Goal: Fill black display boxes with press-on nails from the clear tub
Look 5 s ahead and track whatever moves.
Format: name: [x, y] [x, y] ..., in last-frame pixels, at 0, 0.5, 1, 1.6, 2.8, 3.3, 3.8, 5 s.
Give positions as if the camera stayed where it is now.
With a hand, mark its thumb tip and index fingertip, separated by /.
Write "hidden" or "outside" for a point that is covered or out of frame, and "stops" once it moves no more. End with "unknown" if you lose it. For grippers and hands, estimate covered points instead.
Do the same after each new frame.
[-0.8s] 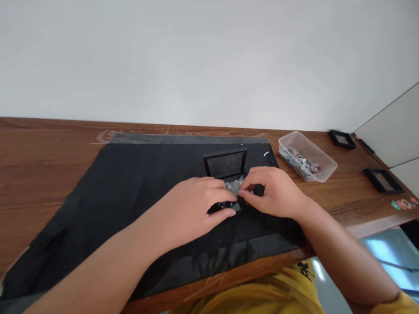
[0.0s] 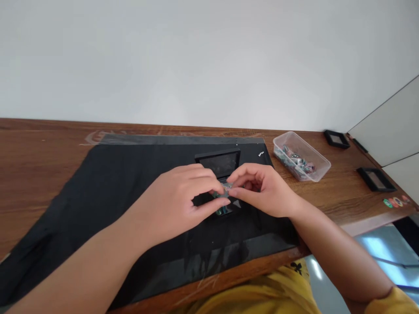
pink patterned press-on nail: [228, 189] [231, 189] [233, 200] [236, 195] [230, 189] [232, 189] [229, 203] [233, 204]
left hand: [227, 195]/[217, 200] [229, 197]/[226, 194] [233, 201]/[228, 210] [235, 197]/[232, 212] [229, 192]/[222, 208] [228, 182]/[218, 195] unknown
right hand: [223, 196]/[227, 186] [225, 194]/[231, 176] [228, 197]/[228, 180] [232, 193]/[232, 183] [229, 201]/[226, 186] [232, 197]/[226, 186] [233, 207]/[226, 201] [238, 203]/[242, 208]

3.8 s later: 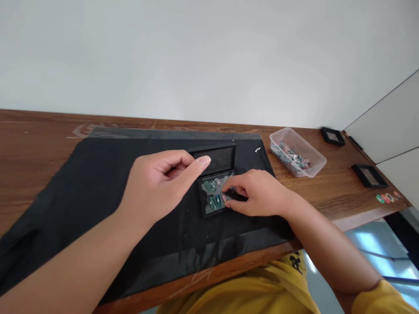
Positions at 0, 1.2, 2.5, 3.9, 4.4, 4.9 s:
right hand: [229, 202]/[221, 196] [233, 199]/[237, 203] [240, 189]/[236, 185] [236, 186]/[239, 193] [238, 199]/[235, 198] [235, 188]/[231, 193]

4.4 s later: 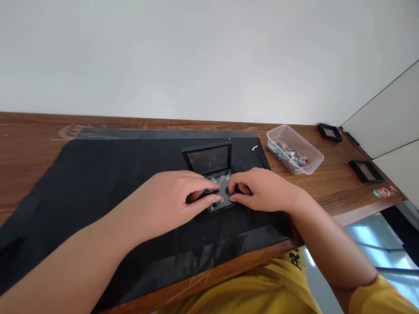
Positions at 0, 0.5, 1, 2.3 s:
translucent taupe press-on nail: [229, 193] [231, 191] [233, 193] [217, 185]
left hand: [218, 194]/[217, 193] [216, 189]/[213, 195] [214, 191]/[203, 200] [220, 183]/[215, 183]
right hand: [236, 198]/[233, 198] [232, 188]/[229, 193] [236, 193]/[233, 196] [213, 194]/[219, 196]

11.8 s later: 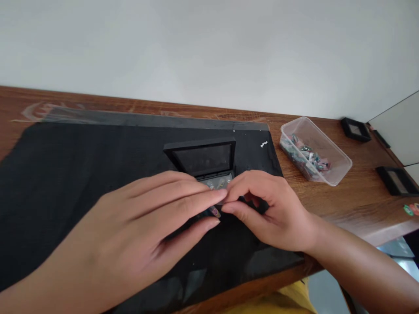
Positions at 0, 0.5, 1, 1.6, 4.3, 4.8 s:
translucent taupe press-on nail: [221, 201] [217, 206] [211, 182] [209, 181] [222, 206] [222, 206]
left hand: [205, 211]/[230, 202] [212, 205]/[220, 221] unknown
right hand: [219, 204]/[224, 213] [215, 206]/[211, 206] [227, 195]/[216, 194] [209, 206]/[226, 162] [245, 195]/[238, 188] [244, 192]/[244, 186]

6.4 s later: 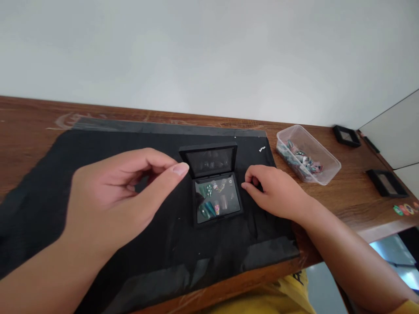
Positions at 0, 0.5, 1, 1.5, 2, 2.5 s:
shiny silvery press-on nail: hidden [228, 189] [228, 199] [231, 197] stops
left hand: [180, 166]/[177, 178] [225, 200]/[226, 190] [230, 198]/[234, 193] [227, 197]/[230, 190] [230, 199]/[230, 194] [215, 188]/[215, 195]
right hand: [244, 184]/[248, 187] [214, 198]/[231, 197] [214, 202]/[229, 199] [229, 167]/[245, 175] [224, 174]/[236, 181] [229, 184]/[234, 185]

